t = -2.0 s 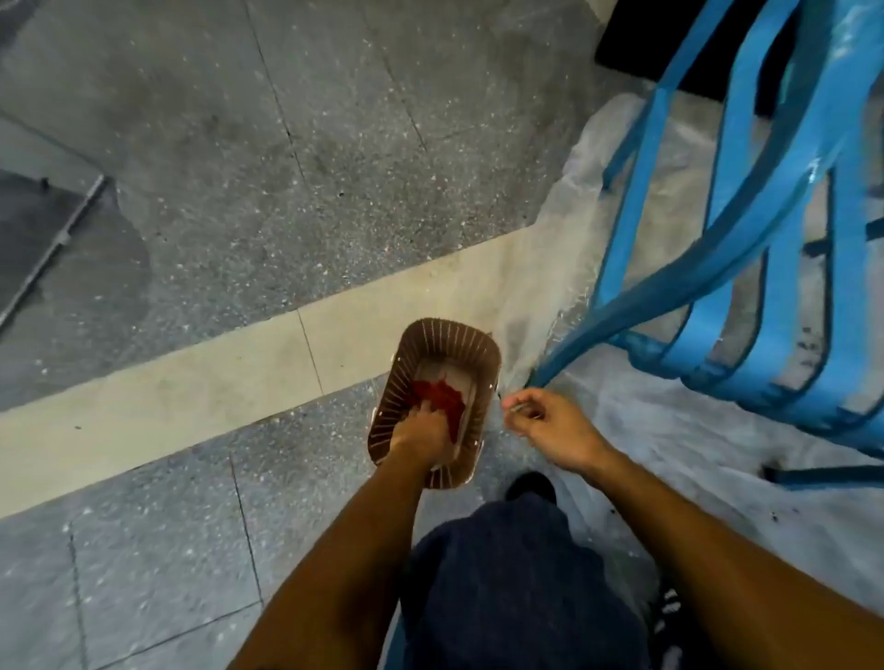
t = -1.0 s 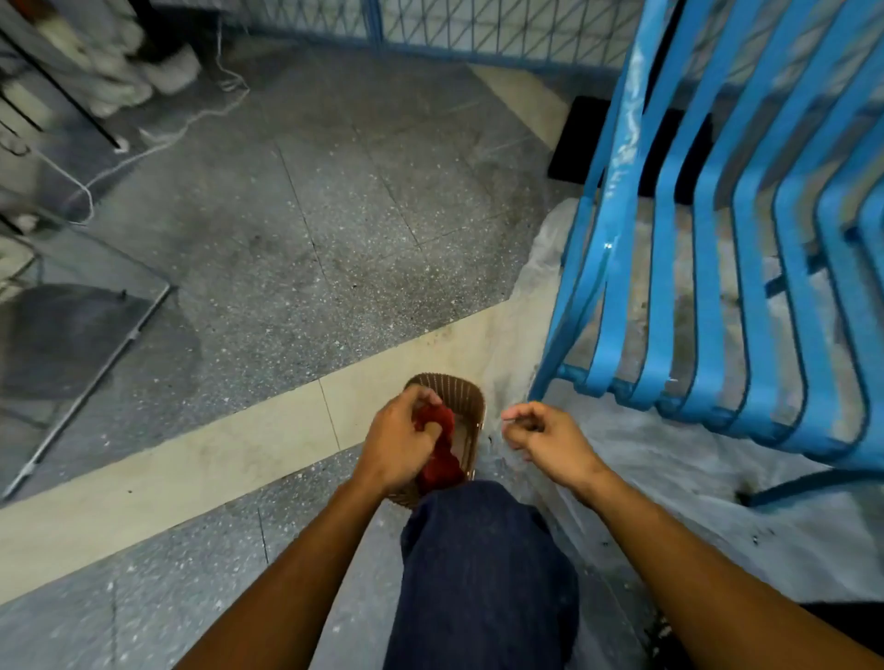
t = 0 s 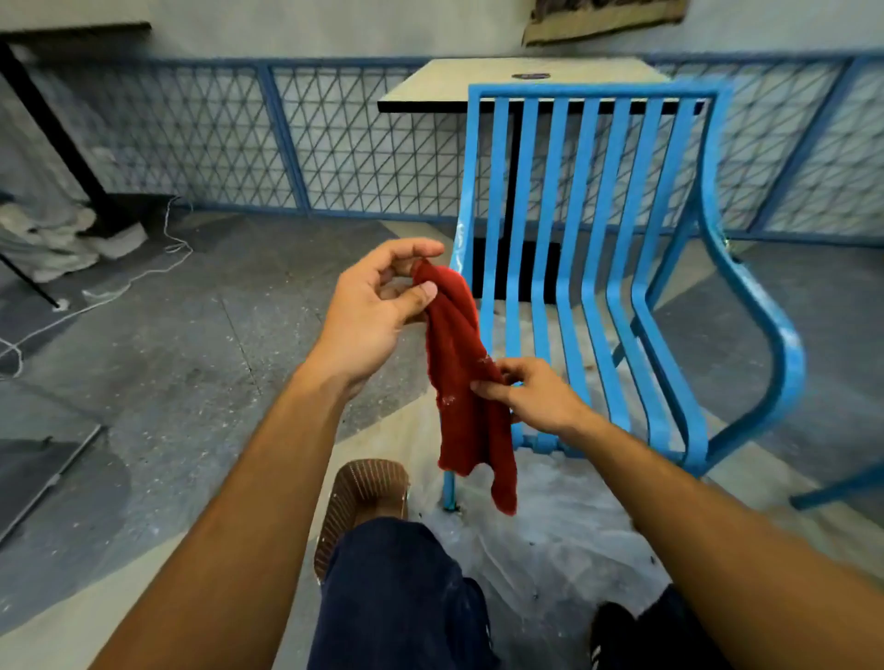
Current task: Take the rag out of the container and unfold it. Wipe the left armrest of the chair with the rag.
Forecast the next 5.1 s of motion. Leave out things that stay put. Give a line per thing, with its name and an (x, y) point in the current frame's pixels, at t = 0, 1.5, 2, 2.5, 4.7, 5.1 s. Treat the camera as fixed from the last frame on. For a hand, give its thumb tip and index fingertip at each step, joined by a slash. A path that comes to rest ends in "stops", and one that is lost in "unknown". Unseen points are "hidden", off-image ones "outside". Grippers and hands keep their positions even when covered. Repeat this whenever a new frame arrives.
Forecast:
red rag: (466, 387) (438, 362) (459, 316) (454, 332) (453, 408) (457, 401)
left hand: (430, 292)/(441, 251) (429, 359)/(423, 340) (442, 333)/(452, 305) (437, 345)/(444, 316) (449, 409)/(444, 402) (452, 404)/(461, 393)
right hand: (472, 385)/(477, 388) (492, 354)/(483, 348) (501, 320)/(466, 326) (506, 312)/(462, 326) (535, 307)/(502, 321) (533, 305)/(500, 323)

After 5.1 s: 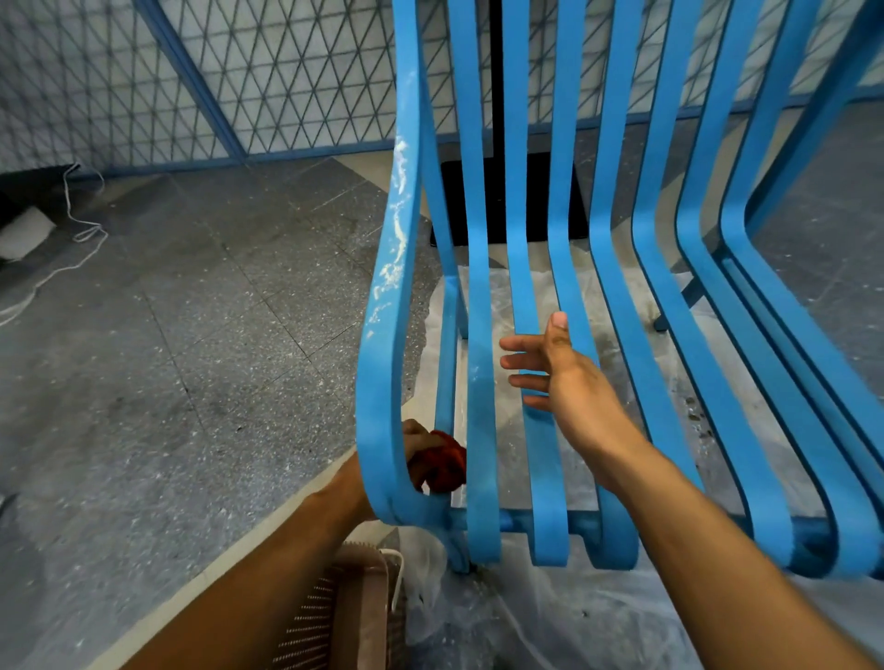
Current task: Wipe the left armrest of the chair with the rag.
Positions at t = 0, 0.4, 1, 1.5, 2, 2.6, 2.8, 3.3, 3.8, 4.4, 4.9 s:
red rag: (442, 463) (432, 351) (449, 328) (448, 428) (398, 547) (375, 411) (384, 463) (392, 519) (436, 565) (440, 553) (454, 549)
left hand: (435, 470)/(447, 446) (422, 343)/(430, 336) (435, 330)/(449, 317) (414, 435)/(436, 422) (382, 501)/(400, 490) (333, 451)/(347, 400) (372, 539)/(376, 482) (393, 568)/(369, 530) (404, 540)/(399, 533) (419, 534)/(412, 533) (445, 535)/(435, 535)
right hand: (563, 308)/(498, 343) (571, 284)/(514, 302) (568, 272)/(504, 294) (536, 267)/(473, 313) (505, 315)/(413, 387) (519, 410)/(410, 443) (548, 404)/(431, 440) (516, 411)/(411, 472) (486, 395)/(404, 470) (467, 396)/(404, 475) (462, 404)/(406, 480)

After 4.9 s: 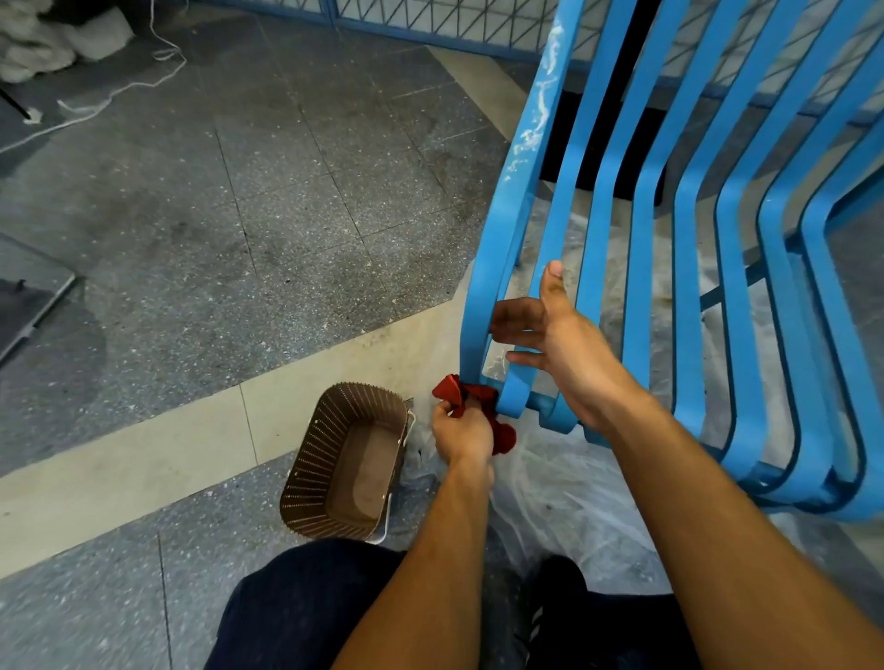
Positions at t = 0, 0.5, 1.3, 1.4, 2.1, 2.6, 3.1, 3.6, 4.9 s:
red rag: (478, 405) (481, 409) (478, 485) (478, 485) (478, 468) (480, 437) (485, 423) (482, 431) (489, 398)
left hand: (475, 391)/(463, 392) (477, 392)/(470, 386) (465, 466)/(467, 475) (469, 466)/(470, 474) (470, 446)/(477, 443) (468, 424)/(477, 426) (470, 407)/(477, 410) (467, 417)/(478, 417) (476, 372)/(486, 369)
right hand: (554, 264)/(487, 313) (550, 264)/(488, 315) (513, 277)/(476, 329) (516, 270)/(478, 323) (521, 258)/(480, 327) (516, 249)/(477, 324) (517, 249)/(482, 328) (514, 248)/(478, 325) (577, 183)/(511, 241)

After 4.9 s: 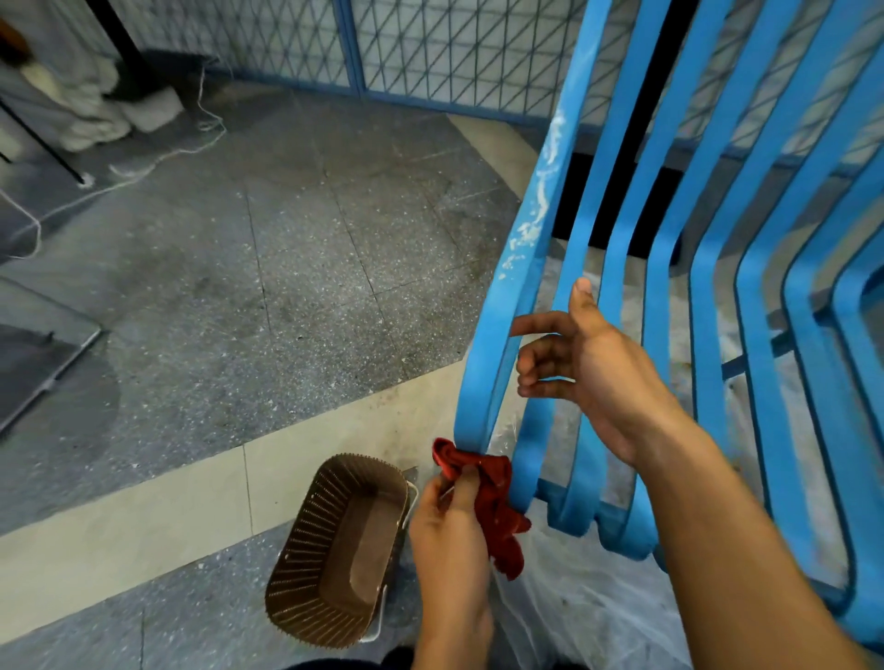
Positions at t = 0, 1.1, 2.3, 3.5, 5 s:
red rag: (488, 500) (551, 210) (486, 299) (638, 257) (540, 152)
left hand: (474, 469)/(485, 465) (538, 204)/(549, 195) (459, 290)/(496, 266) (614, 266)/(686, 199) (553, 160)/(529, 123)
right hand: (578, 279)/(509, 335) (671, 230)/(564, 260) (713, 227)/(586, 263) (671, 274)/(664, 226) (657, 224)/(571, 228)

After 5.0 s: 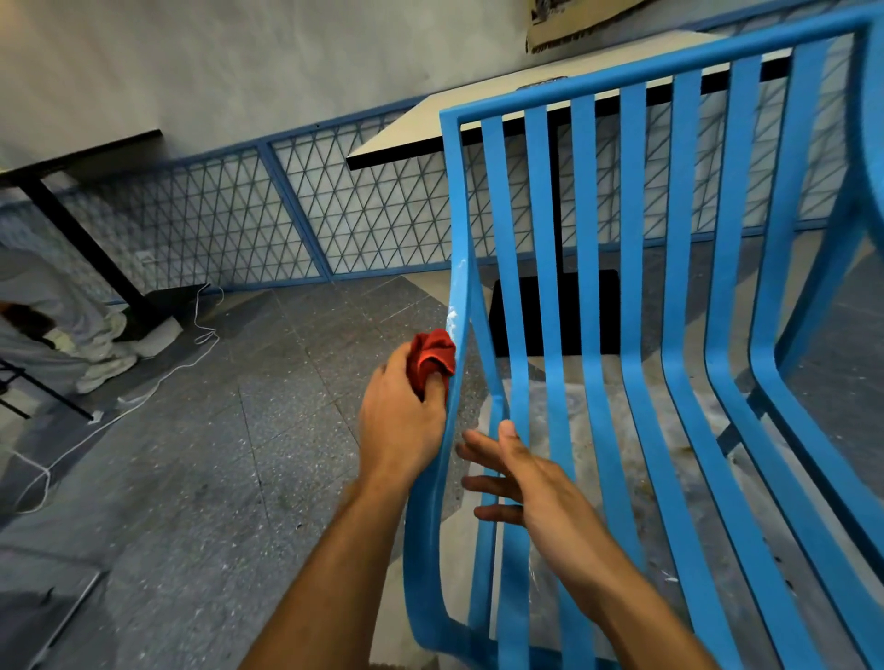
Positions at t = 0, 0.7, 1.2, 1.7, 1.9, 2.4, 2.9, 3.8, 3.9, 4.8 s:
red rag: (431, 358) (456, 362) (470, 378) (462, 384) (471, 376) (436, 369) (441, 378) (464, 358) (476, 360) (457, 330)
left hand: (440, 364)/(418, 338) (453, 374)/(443, 332) (455, 382)/(456, 335) (463, 370)/(464, 348) (488, 377)/(471, 354) (425, 348)/(422, 321) (425, 355)/(426, 335) (465, 355)/(459, 323) (479, 370)/(485, 337) (452, 315)/(452, 292)
right hand: (506, 424)/(461, 423) (455, 481)/(443, 438) (461, 491)/(448, 435) (489, 467)/(472, 437) (486, 465)/(472, 436) (494, 458)/(476, 453) (568, 406)/(501, 435) (546, 410)/(483, 419) (543, 410)/(483, 418) (506, 416)/(447, 419)

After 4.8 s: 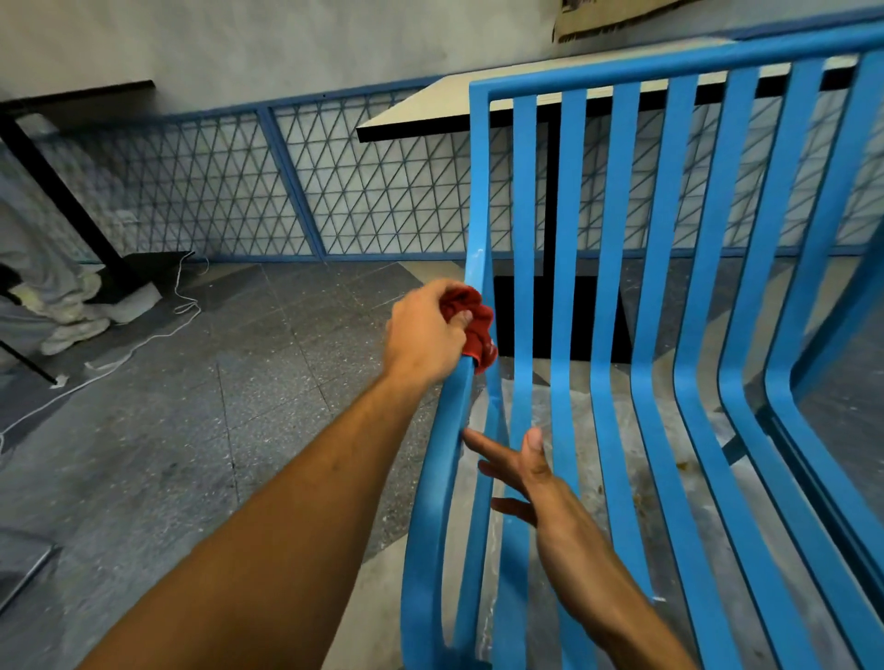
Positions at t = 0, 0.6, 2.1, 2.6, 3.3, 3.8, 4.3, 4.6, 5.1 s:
red rag: (471, 325) (484, 308) (495, 253) (498, 244) (483, 346) (470, 436) (452, 547) (432, 610) (440, 599)
left hand: (467, 308)/(469, 282) (480, 315)/(490, 287) (478, 237)/(488, 210) (483, 228)/(492, 201) (475, 330)/(485, 316) (452, 412)/(474, 391) (418, 529)/(461, 478) (385, 583)/(442, 522) (395, 603)/(426, 530)
right hand: (540, 432)/(461, 426) (555, 415)/(478, 414) (447, 361)/(448, 385) (441, 352)/(464, 404) (502, 399)/(475, 398) (528, 465)/(491, 475) (536, 554)/(464, 548) (535, 611)/(461, 591) (571, 638)/(485, 613)

